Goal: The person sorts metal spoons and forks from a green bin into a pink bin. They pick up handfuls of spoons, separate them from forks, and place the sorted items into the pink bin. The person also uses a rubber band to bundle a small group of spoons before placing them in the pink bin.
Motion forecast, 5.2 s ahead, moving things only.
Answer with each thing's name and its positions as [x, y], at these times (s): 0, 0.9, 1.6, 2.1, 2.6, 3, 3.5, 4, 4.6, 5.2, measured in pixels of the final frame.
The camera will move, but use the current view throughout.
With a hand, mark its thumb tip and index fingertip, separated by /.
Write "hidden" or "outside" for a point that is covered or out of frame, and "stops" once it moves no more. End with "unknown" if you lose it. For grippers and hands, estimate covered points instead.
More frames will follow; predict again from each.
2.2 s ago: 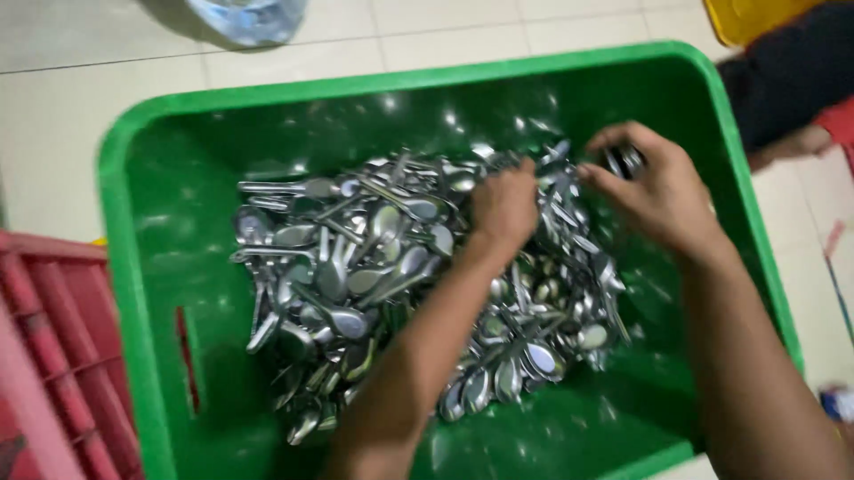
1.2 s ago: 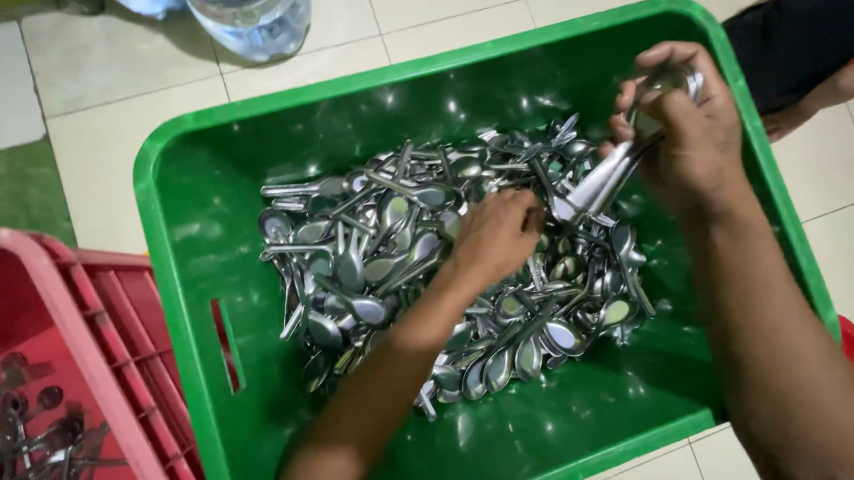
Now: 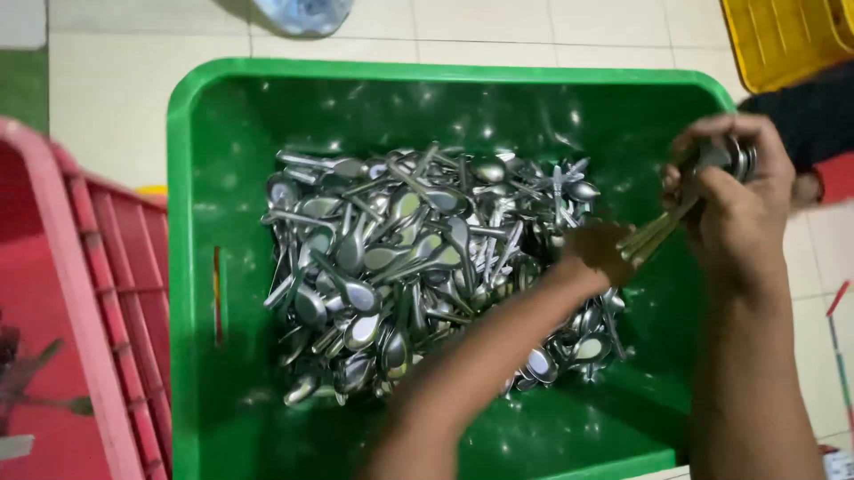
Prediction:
stack of metal spoons: [694, 189] [650, 198] [667, 188] [672, 224] [715, 191] [724, 184] [728, 189] [713, 172] [750, 190] [725, 181]
left hand: [634, 260]/[629, 245] [595, 124]/[607, 114] [534, 223]/[555, 203] [547, 165]/[542, 165] [541, 224]/[529, 212] [566, 200]/[537, 219] [564, 214]/[542, 197] [573, 163]/[577, 164] [628, 273]/[627, 238] [629, 170]/[629, 163]
right hand: [701, 184]/[713, 128] [632, 174]/[649, 112] [623, 193]/[638, 175] [655, 209]/[652, 142] [693, 154]/[701, 133] [698, 147]/[711, 121] [692, 155]/[711, 131] [662, 192]/[692, 160] [731, 165]/[747, 132] [667, 216]/[698, 172]

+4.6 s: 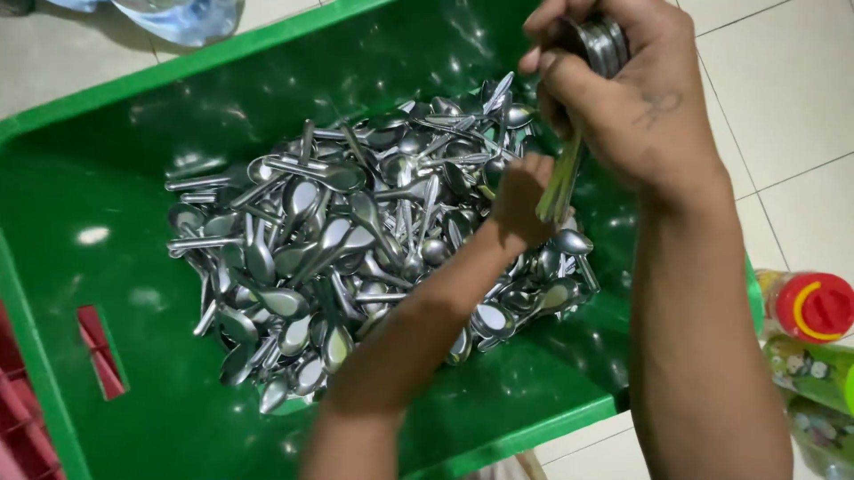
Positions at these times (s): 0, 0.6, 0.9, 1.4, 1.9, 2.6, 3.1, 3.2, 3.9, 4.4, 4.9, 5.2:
stack of metal spoons: [582, 100] [559, 96] [577, 132] [560, 98] [550, 129] [558, 108] [543, 95] [559, 100] [535, 118] [504, 109] [526, 129] [523, 146]
metal soup spoon: hidden hidden hidden hidden hidden hidden hidden hidden [408, 168] [485, 93] hidden hidden
left hand: [569, 208]/[557, 170] [469, 113]/[466, 103] [447, 126]/[463, 130] [535, 219]/[537, 221] [456, 122]/[462, 131] [474, 231]/[475, 230] [470, 131]/[454, 74] [454, 171]/[465, 154] [345, 112]/[340, 114] [351, 128]/[380, 193] [429, 267]/[437, 267] [399, 260]/[387, 257]
right hand: [554, 74]/[547, 29] [505, 159]/[526, 94] [522, 111]/[514, 20] [503, 140]/[515, 96] [518, 111]/[483, 40] [488, 102]/[503, 74] [528, 62]/[534, 6] [574, 49]/outside [491, 61]/[519, 26] [543, 18]/[535, 6] [567, 9]/[546, 15] [497, 27]/[518, 5]

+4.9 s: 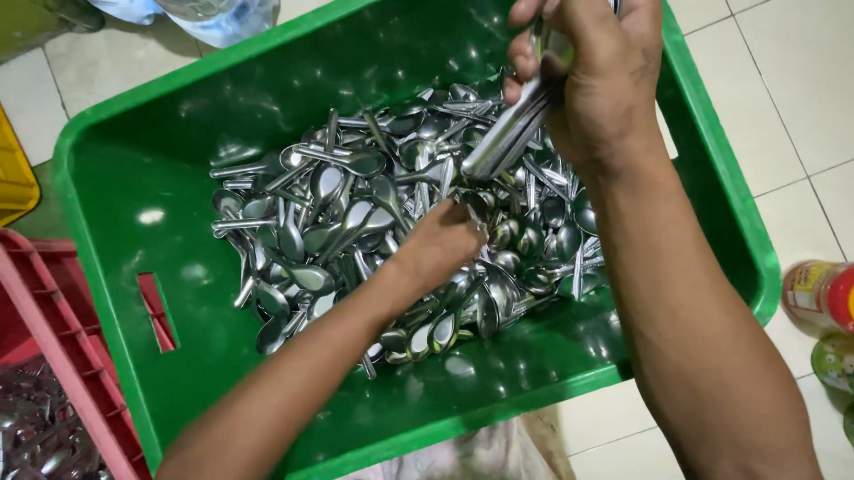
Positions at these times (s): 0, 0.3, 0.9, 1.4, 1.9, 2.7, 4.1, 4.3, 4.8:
stack of metal spoons: [527, 100] [524, 115] [428, 162] [464, 142] [476, 138] [430, 143] [409, 222] [425, 190] [426, 172]
metal soup spoon: hidden [443, 210] [413, 177] hidden hidden hidden hidden hidden hidden
left hand: [451, 251]/[459, 251] [419, 239]/[409, 236] [401, 217]/[413, 226] [419, 244]/[425, 240] [471, 239]/[461, 255] [397, 219]/[404, 213] [363, 244]/[355, 238] [369, 227]/[351, 207] [426, 326]/[413, 320]
right hand: outside [492, 5]/outside [425, 130]/[405, 89] [454, 92]/[445, 69] [449, 83]/[442, 53] [396, 132]/[392, 92] [390, 260]/[379, 233] [403, 197]/[367, 158] [383, 143]/[370, 117]

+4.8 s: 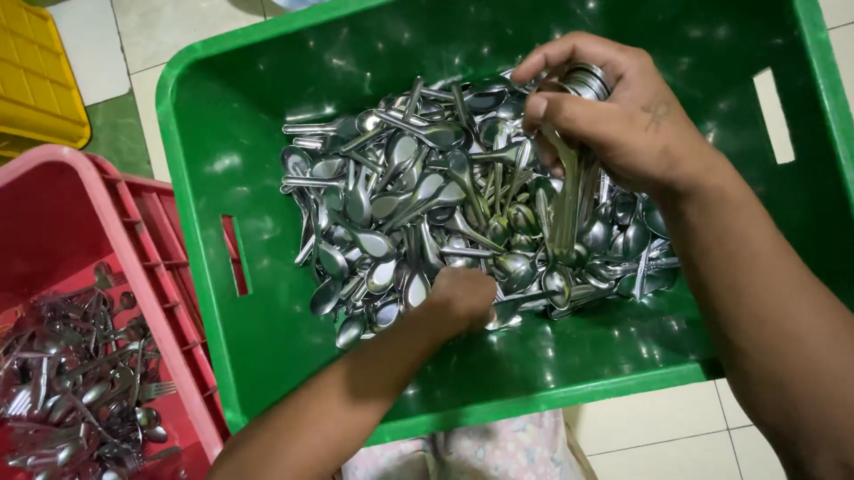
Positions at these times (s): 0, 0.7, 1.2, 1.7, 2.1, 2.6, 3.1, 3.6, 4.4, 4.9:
stack of metal spoons: [574, 147] [540, 226] [535, 224] [552, 137] [429, 212] [467, 226] [451, 231] [477, 245] [462, 237] [461, 289]
left hand: [484, 313]/[470, 305] [486, 207]/[476, 204] [493, 193]/[459, 153] [392, 199]/[357, 159] [389, 223]/[394, 211] [351, 232]/[360, 228] [386, 245]/[396, 232] [379, 249]/[369, 224] [456, 329]/[461, 314] [473, 330]/[461, 307]
right hand: [536, 110]/[522, 82] [514, 227]/[497, 221] [510, 218]/[478, 203] [547, 113]/[533, 95] [404, 231]/[411, 178] [440, 214]/[435, 205] [438, 252]/[424, 205] [437, 236]/[453, 194] [449, 218]/[446, 188] [438, 263]/[449, 260]

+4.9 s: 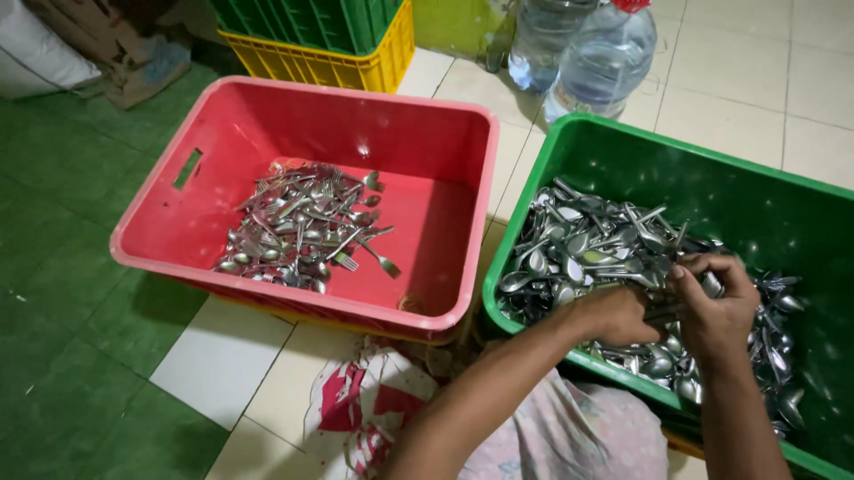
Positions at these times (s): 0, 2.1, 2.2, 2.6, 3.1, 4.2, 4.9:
stack of metal spoons: [683, 296] hidden [805, 406] [801, 366] [806, 357] hidden hidden
yellow rubber band: hidden hidden hidden [427, 253] [428, 262] [425, 251] [413, 286]
left hand: [653, 339]/[631, 332] [406, 296]/[405, 293] [407, 291]/[405, 290] [422, 251]/[418, 254] [424, 252]/[427, 248] [403, 266]/[408, 256] [416, 277]/[413, 275]

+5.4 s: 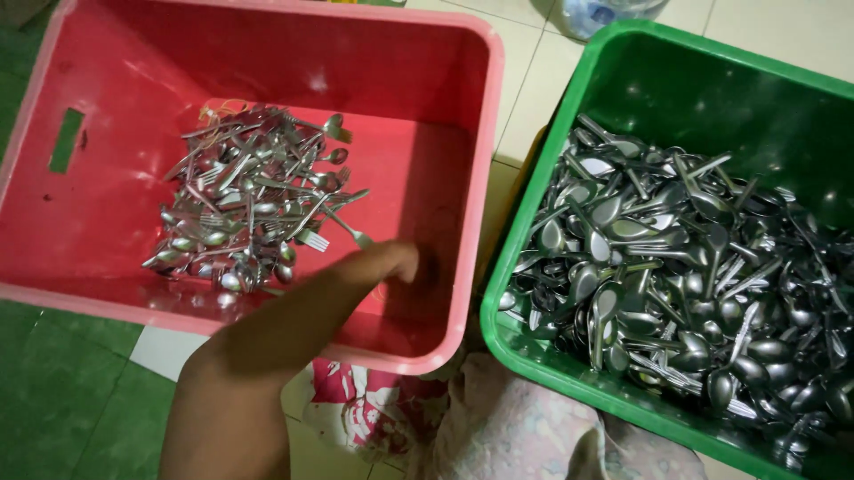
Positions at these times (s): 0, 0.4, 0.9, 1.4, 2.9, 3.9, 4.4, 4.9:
stack of metal spoons: hidden hidden [837, 258] [651, 259] [762, 333] [735, 364] [644, 263] [508, 219]
yellow rubber band: [404, 236] [417, 202] [721, 273] [704, 237] [749, 324] [800, 351] [670, 313] [508, 230]
left hand: [408, 275]/[412, 271] [414, 209]/[412, 214] [812, 309]/[781, 239] [698, 214]/[657, 261] [766, 398]/[791, 245] [749, 402]/[721, 365] [648, 311]/[656, 303] [513, 247]/[520, 223]

